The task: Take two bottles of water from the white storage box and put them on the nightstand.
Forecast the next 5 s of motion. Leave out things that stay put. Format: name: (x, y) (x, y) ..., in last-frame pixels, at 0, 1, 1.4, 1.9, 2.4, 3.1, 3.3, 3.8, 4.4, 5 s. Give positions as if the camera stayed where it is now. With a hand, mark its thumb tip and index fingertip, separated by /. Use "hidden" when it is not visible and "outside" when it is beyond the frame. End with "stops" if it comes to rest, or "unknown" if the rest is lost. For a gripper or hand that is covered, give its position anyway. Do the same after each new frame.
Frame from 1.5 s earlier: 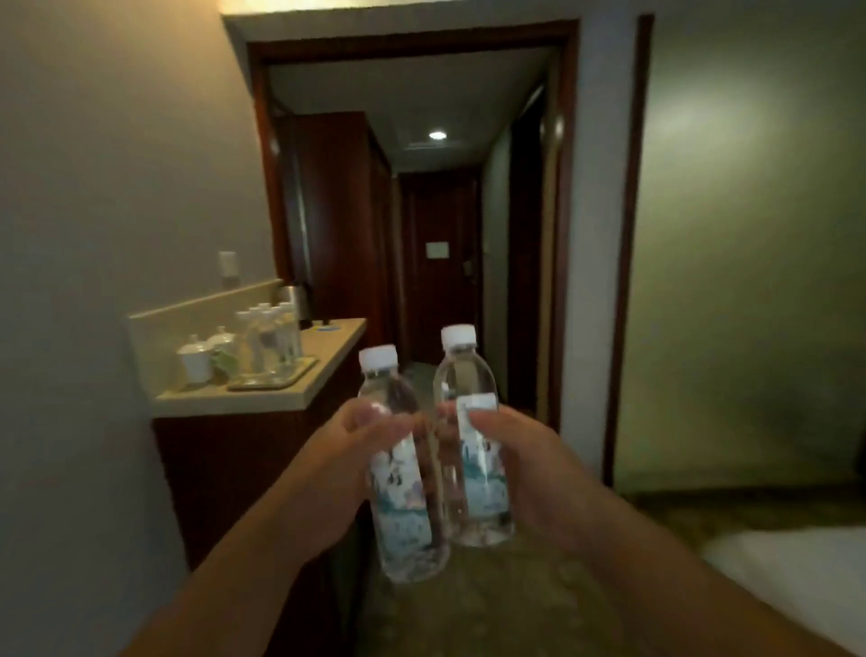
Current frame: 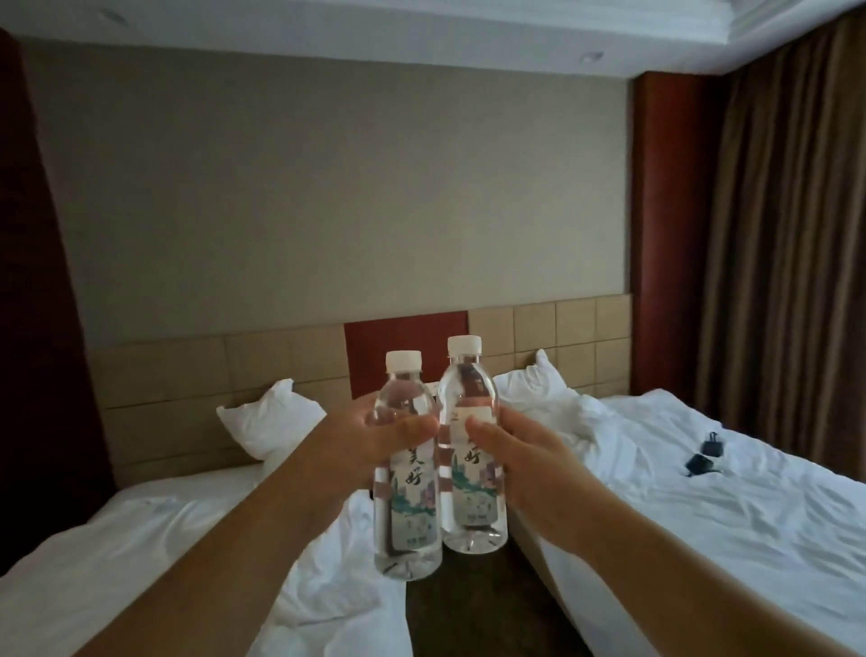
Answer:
clear water bottle with white cap: (406, 470) (445, 343) (441, 344) (434, 371) (427, 408) (427, 406) (427, 406) hidden hidden hidden
clear water bottle with white cap: (471, 450) (473, 336) (453, 338) (443, 364) (434, 406) (434, 402) (434, 402) hidden hidden hidden
left hand: (442, 415)/(433, 392) (453, 342)/(445, 333) (448, 345)/(442, 337) (440, 375)/(432, 369) (430, 413)/(428, 412) (424, 412)/(415, 411) (402, 389)/(399, 388) (339, 299)/(343, 301) (376, 268)/(374, 276) (527, 273)/(509, 303)
right hand: (469, 419)/(454, 416) (470, 346)/(469, 338) (451, 350)/(450, 342) (442, 376)/(441, 370) (435, 416)/(435, 412) (442, 406)/(441, 406) (428, 384)/(426, 381) (345, 312)/(347, 314) (346, 284)/(354, 295) (394, 342)/(422, 363)

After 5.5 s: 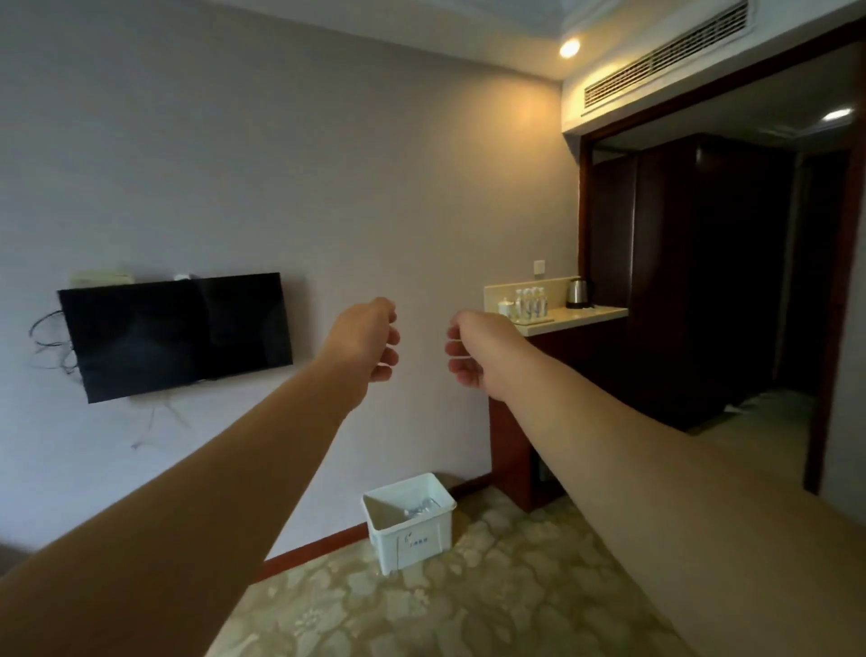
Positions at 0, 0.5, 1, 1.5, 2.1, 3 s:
left hand: (387, 308)/(398, 321) (440, 303)/(449, 309) (473, 290)/(478, 295) (436, 293)/(440, 295) (395, 367)/(398, 368) (390, 525)/(385, 536)
right hand: (457, 330)/(447, 338) (482, 315)/(474, 318) (503, 305)/(499, 308) (454, 307)/(452, 308) (407, 376)/(406, 379) (417, 516)/(421, 519)

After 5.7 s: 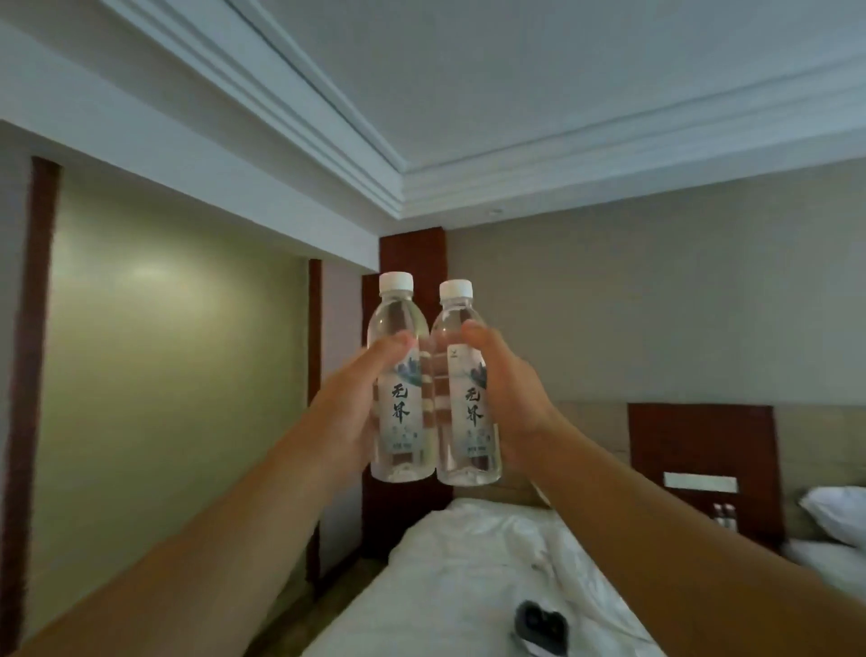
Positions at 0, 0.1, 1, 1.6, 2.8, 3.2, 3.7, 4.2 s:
clear water bottle with white cap: hidden (471, 380) (819, 369) (766, 375) (722, 444) (717, 481) (721, 518) (722, 519)
clear water bottle with white cap: (464, 387) (526, 386) outside (798, 388) (736, 443) (733, 486) (734, 514) (734, 515)
right hand: (461, 333)/(430, 353) (522, 338)/(499, 356) (862, 350)/(842, 365) (795, 371)/(785, 374) (732, 442)/(731, 437) (730, 485)/(729, 481) (732, 514)/(732, 512) (732, 517)/(730, 511)

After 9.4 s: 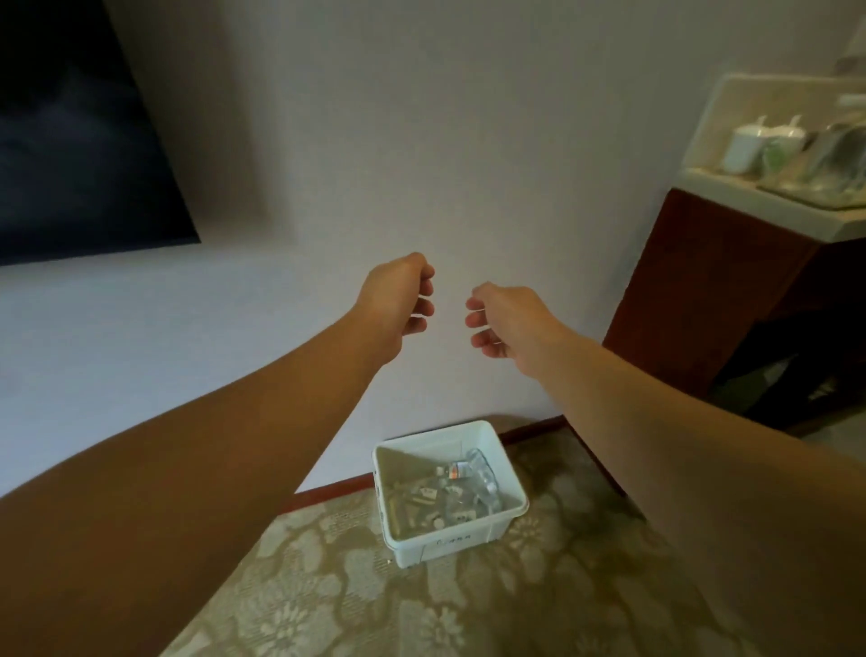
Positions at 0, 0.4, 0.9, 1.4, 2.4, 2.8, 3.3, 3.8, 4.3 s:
clear water bottle with white cap: hidden hidden hidden hidden hidden (423, 490) (436, 446) (491, 314) (609, 105)
clear water bottle with white cap: hidden hidden hidden (451, 486) (445, 502) (439, 491) (462, 442) (516, 324) (678, 115)
left hand: (422, 273)/(432, 281) (428, 320)/(434, 323) (447, 442)/(451, 445) (434, 508)/(436, 501) (427, 530)/(421, 514) (428, 489)/(423, 485) (436, 416)/(439, 423) (501, 275)/(504, 288) (655, 16)/(642, 34)
right hand: (480, 294)/(467, 310) (463, 332)/(457, 341) (453, 442)/(449, 450) (459, 503)/(463, 499) (441, 491)/(442, 485) (437, 479)/(441, 477) (461, 424)/(453, 432) (518, 301)/(511, 305) (684, 54)/(674, 76)

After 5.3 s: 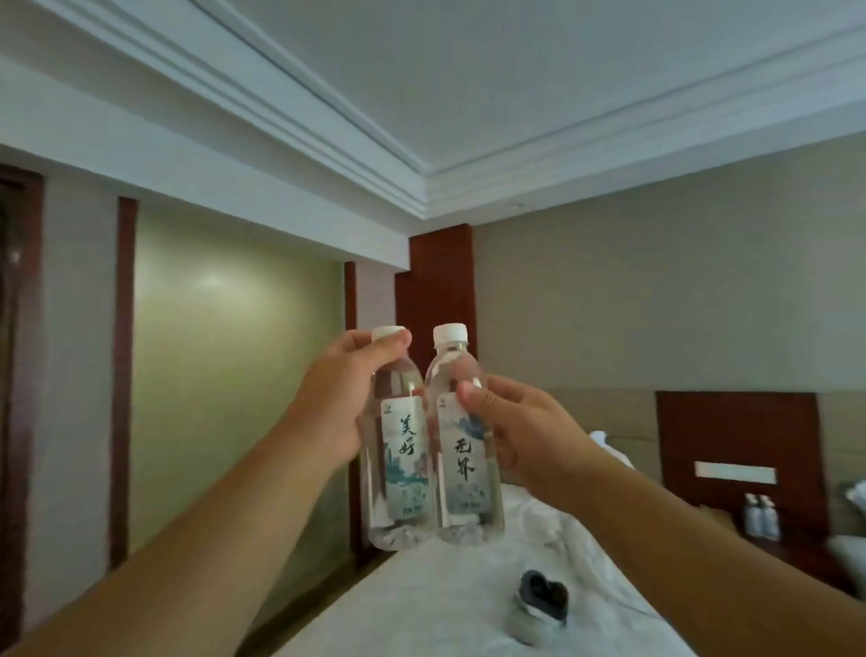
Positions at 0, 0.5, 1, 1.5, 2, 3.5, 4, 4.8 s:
clear water bottle with white cap: (396, 444) (694, 412) (824, 401) (844, 412) (794, 417) (761, 497) (764, 509) (763, 505)
clear water bottle with white cap: (461, 439) (754, 415) outside outside (821, 415) (776, 501) (778, 518) (776, 509)
left hand: (410, 338)/(401, 346) (712, 341)/(697, 346) (843, 349)/(822, 350) (858, 382)/(838, 376) (807, 402)/(796, 394) (766, 495)/(764, 493) (762, 508)/(762, 505) (766, 503)/(758, 499)
right hand: (460, 389)/(440, 389) (752, 384)/(734, 386) outside/(863, 375) outside (815, 410)/(813, 406) (775, 504)/(773, 498) (776, 520)/(774, 518) (785, 507)/(783, 506)

